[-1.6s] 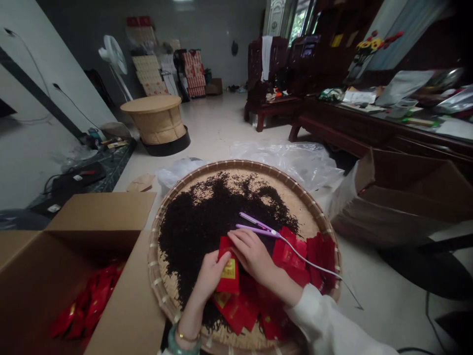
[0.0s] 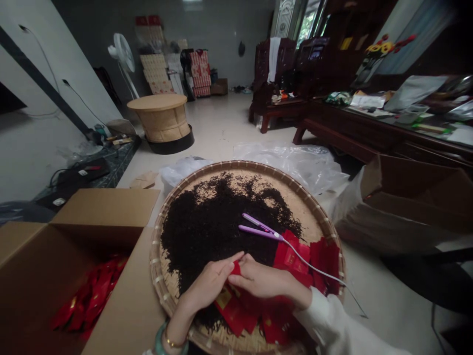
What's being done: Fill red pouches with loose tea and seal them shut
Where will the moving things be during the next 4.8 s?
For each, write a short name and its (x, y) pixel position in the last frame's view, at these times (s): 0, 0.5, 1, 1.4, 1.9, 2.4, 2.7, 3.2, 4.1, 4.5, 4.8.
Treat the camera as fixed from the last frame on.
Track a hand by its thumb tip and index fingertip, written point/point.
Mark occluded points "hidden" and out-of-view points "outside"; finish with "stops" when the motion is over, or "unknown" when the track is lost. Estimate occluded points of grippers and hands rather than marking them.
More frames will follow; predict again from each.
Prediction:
red tea pouch with gold label: (234, 271) (231, 272) (227, 271) (222, 273) (206, 277) (202, 274) (205, 270) (209, 252) (212, 242) (208, 247) (215, 240)
handful of dark tea leaves: hidden hidden hidden hidden hidden hidden hidden (236, 229) (218, 233) hidden hidden
left hand: (233, 262)/(243, 253) (231, 271)/(237, 255) (234, 273)/(238, 253) (232, 275)/(239, 254) (203, 259)/(218, 245) (198, 257)/(213, 241) (202, 258)/(211, 239) (219, 249)/(210, 246) (223, 239)/(213, 234) (222, 244)/(207, 230) (221, 247)/(211, 223)

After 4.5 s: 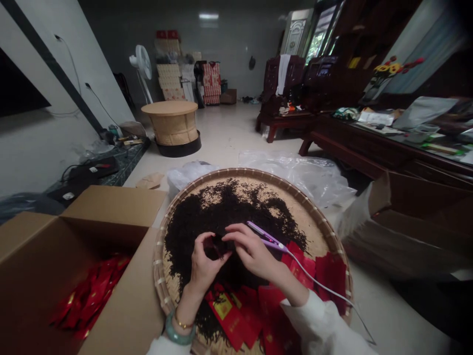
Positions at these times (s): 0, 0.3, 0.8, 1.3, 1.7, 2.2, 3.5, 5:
red tea pouch with gold label: (213, 251) (220, 245) (232, 254) (233, 252) (232, 252) (234, 257) (238, 274) (237, 271)
left hand: (226, 250)/(212, 235) (225, 253)/(216, 228) (239, 268)/(240, 259) (240, 275)/(236, 253) (233, 273)/(231, 257) (239, 268)/(237, 260) (235, 254)/(241, 259) (242, 287)/(242, 266)
right hand: (236, 243)/(222, 242) (226, 245)/(227, 247) (229, 229)/(230, 238) (234, 235)/(245, 241) (238, 242)/(245, 245) (238, 260)/(236, 257) (232, 248)/(235, 252) (244, 264)/(236, 263)

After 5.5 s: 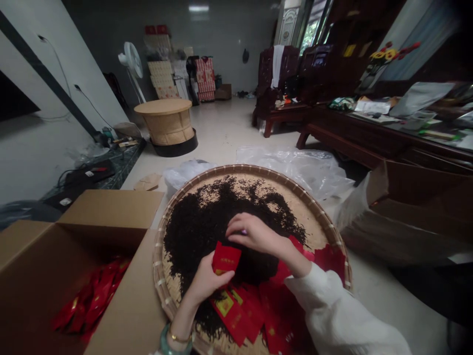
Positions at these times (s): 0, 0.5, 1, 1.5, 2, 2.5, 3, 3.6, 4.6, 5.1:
red tea pouch with gold label: (225, 261) (234, 269) (227, 263) (229, 263) (232, 262) (231, 266) (239, 278) (227, 266) (233, 274) (232, 276)
purple corded heat sealer: (265, 231) (265, 231) (265, 231) (265, 231) (265, 231) (265, 231) (265, 231) (260, 234) (242, 247) (242, 245)
left hand: (233, 273)/(230, 259) (239, 286)/(239, 270) (235, 276)/(232, 260) (241, 275)/(235, 259) (248, 277)/(241, 263) (245, 265)/(238, 256) (254, 281)/(248, 267) (237, 267)/(235, 250) (245, 274)/(241, 265) (237, 269)/(244, 264)
right hand: (232, 237)/(227, 237) (242, 265)/(235, 267) (241, 231)/(235, 231) (229, 273)/(228, 265) (226, 258)/(233, 255) (226, 245)/(230, 247) (218, 254)/(231, 250) (254, 240)/(255, 228) (236, 253)/(233, 251) (237, 247)/(235, 249)

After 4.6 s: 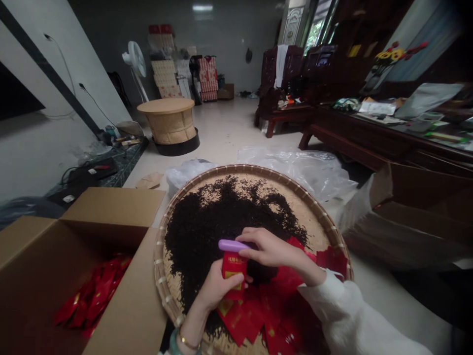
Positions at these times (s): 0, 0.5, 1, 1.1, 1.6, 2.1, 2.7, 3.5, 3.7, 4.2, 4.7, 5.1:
left hand: (246, 274)/(242, 265) (238, 269)/(245, 264) (222, 249)/(246, 264) (221, 249)/(245, 263) (223, 249)/(240, 252) (231, 248)/(232, 245) (245, 267)/(242, 261) (223, 249)/(244, 255) (223, 249)/(245, 254) (222, 246)/(244, 254) (222, 249)/(249, 266) (221, 248)/(250, 269)
right hand: (237, 253)/(234, 251) (238, 247)/(236, 249) (241, 252)/(235, 246) (240, 252)/(234, 247) (238, 250)/(235, 252) (237, 256)/(233, 252) (237, 251)/(240, 257) (236, 250)/(245, 260) (236, 250)/(245, 259) (237, 252)/(243, 261) (237, 253)/(243, 260) (238, 250)/(239, 253)

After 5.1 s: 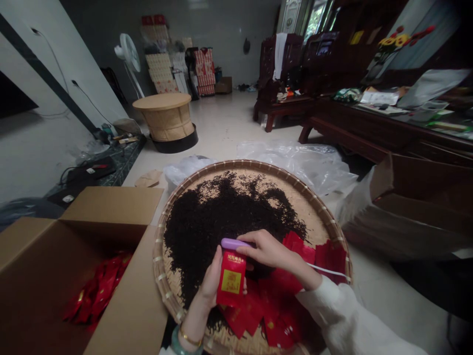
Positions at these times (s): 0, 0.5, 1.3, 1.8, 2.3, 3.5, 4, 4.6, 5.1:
red tea pouch with gold label: (232, 277) (234, 274) (209, 270) hidden hidden hidden hidden hidden hidden
red tea pouch with gold label: (248, 313) (248, 313) (248, 313) (236, 298) (230, 265) (234, 298) (235, 300) (227, 287) (206, 280)
purple corded heat sealer: (244, 246) (256, 231) (261, 242) stops
left hand: (220, 244)/(249, 265) (225, 246)/(250, 268) (191, 248)/(214, 256) (143, 252)/(167, 231) (226, 261)/(229, 271) (236, 272)/(248, 263) (239, 281)/(253, 269) (239, 282)/(246, 263) (204, 254)/(219, 240)
right hand: (236, 247)/(237, 249) (243, 233)/(243, 229) (239, 222)/(239, 244) (237, 305)/(223, 285) (235, 246)/(226, 234) (231, 302)/(240, 302) (230, 310)/(222, 306) (230, 297)/(239, 306) (227, 217)/(227, 208)

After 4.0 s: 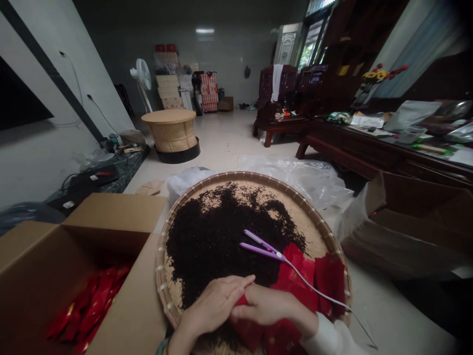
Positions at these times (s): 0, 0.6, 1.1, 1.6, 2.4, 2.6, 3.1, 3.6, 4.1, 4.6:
red tea pouch with gold label: (239, 304) (232, 291) (213, 283) (206, 281) (210, 278) (207, 275) (213, 253) (212, 252) (214, 255) (218, 259)
handful of dark tea leaves: hidden hidden hidden hidden hidden (219, 233) (234, 229) (222, 236) hidden hidden
left hand: (242, 288)/(255, 277) (242, 289)/(248, 272) (208, 260)/(221, 249) (201, 262)/(215, 251) (202, 261)/(216, 251) (201, 258)/(214, 244) (219, 252)/(211, 234) (221, 248)/(200, 227) (212, 244)/(197, 223) (208, 245)/(205, 225)
right hand: (233, 320)/(223, 316) (232, 305)/(241, 316) (230, 225)/(229, 217) (210, 260)/(201, 237) (206, 249)/(207, 246) (211, 233)/(211, 229) (238, 212)/(231, 217) (237, 213)/(215, 221) (220, 239)/(213, 235) (219, 264)/(215, 249)

